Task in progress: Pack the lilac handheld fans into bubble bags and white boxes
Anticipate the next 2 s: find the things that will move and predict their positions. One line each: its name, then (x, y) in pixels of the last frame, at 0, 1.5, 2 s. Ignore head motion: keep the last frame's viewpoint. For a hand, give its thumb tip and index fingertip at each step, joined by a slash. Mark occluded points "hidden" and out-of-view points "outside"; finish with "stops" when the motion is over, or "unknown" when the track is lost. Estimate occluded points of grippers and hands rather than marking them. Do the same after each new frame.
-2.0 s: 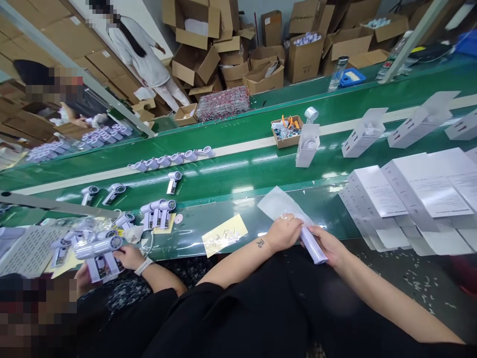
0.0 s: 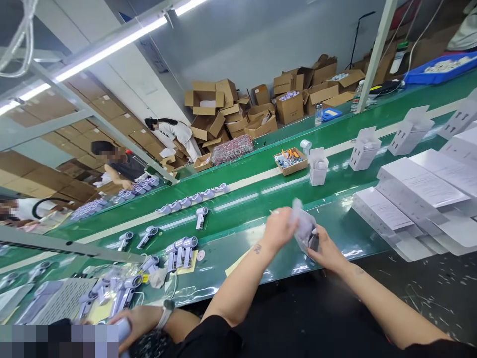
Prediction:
left hand: (295, 220)/(292, 216) outside unknown

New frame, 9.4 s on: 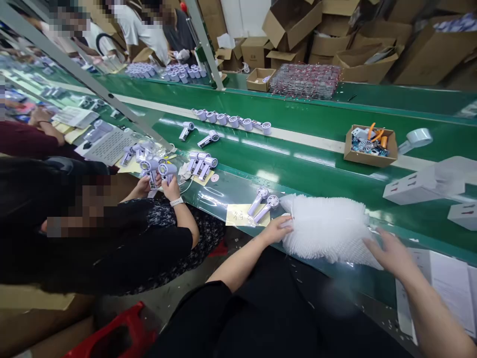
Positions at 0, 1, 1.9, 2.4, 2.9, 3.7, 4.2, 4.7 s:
thin plastic tie strip: (291, 227) (295, 209) (291, 209) (277, 205) (286, 222) (289, 214) (363, 190) hidden
left hand: (293, 227)/(293, 217) (301, 211)/(295, 207) (287, 199)/(287, 203) (267, 190)/(271, 195) unknown
right hand: (358, 233)/(362, 224) (300, 213)/(299, 208) (300, 212)/(300, 214) (300, 213)/(301, 214) (301, 208)/(305, 214) (315, 199)/(314, 203) (393, 191)/(391, 196) unknown

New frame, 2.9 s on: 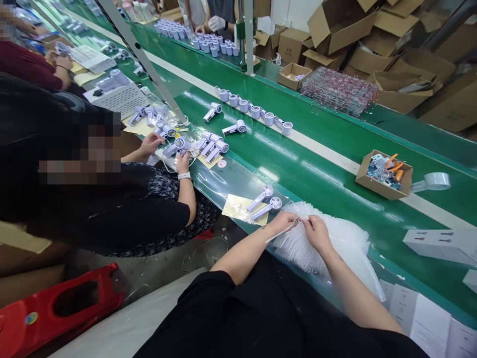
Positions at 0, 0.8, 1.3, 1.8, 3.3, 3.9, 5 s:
thin plastic tie strip: (286, 229) (292, 222) (376, 219) hidden hidden hidden hidden
thin plastic tie strip: hidden hidden hidden hidden (346, 285) (348, 296) (350, 308)
right hand: (303, 218)/(306, 225) (321, 213)/(318, 217) (403, 228)/(401, 233) unknown

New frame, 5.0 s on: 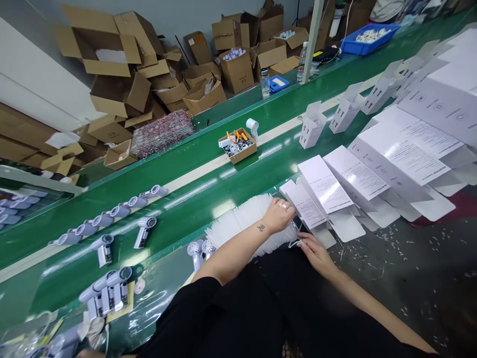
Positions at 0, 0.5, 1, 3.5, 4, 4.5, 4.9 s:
thin plastic tie strip: (296, 242) (294, 237) (297, 228) hidden hidden hidden hidden
lilac handheld fan: (196, 255) (196, 255) (196, 255) (196, 255) (196, 255) (180, 270) (309, 272)
left hand: (295, 216)/(291, 213) (291, 243)/(283, 224) (293, 242)/(283, 226) (292, 228)/(289, 218) (174, 271)/(178, 269) (181, 277)/(188, 281) (296, 277)/(295, 288)
right hand: (302, 244)/(297, 245) (303, 237)/(299, 244) (311, 229)/(309, 236) unknown

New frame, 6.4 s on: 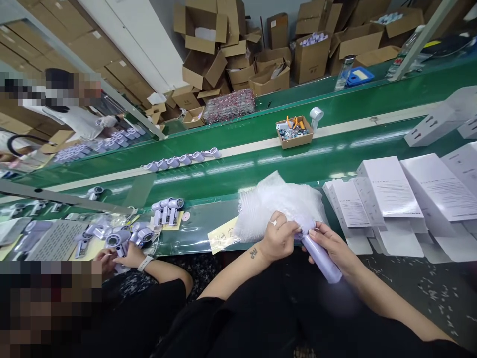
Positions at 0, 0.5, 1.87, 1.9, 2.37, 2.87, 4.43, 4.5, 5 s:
lilac handheld fan: (317, 249) (319, 243) (305, 227) (306, 228) (296, 218) (258, 170) hidden hidden hidden
clear bubble bag: (283, 199) (297, 189) (302, 229) (305, 231) (283, 219) (255, 168) hidden hidden hidden
white product box: (347, 209) (347, 209) (347, 209) (347, 209) (347, 209) (322, 144) (291, 149) (290, 150) (295, 151)
left hand: (289, 231)/(296, 231) (288, 226)/(293, 225) (286, 218)/(287, 205) (282, 216)/(283, 201) (286, 204)/(286, 202) (238, 166)/(238, 165) (294, 153)/(292, 148) (293, 159)/(294, 152) (334, 228)/(326, 222)
right hand: (311, 231)/(309, 226) (317, 227)/(317, 220) (349, 231)/(359, 255) (352, 229)/(363, 254) (367, 231)/(355, 223) (343, 142)/(325, 131) unknown

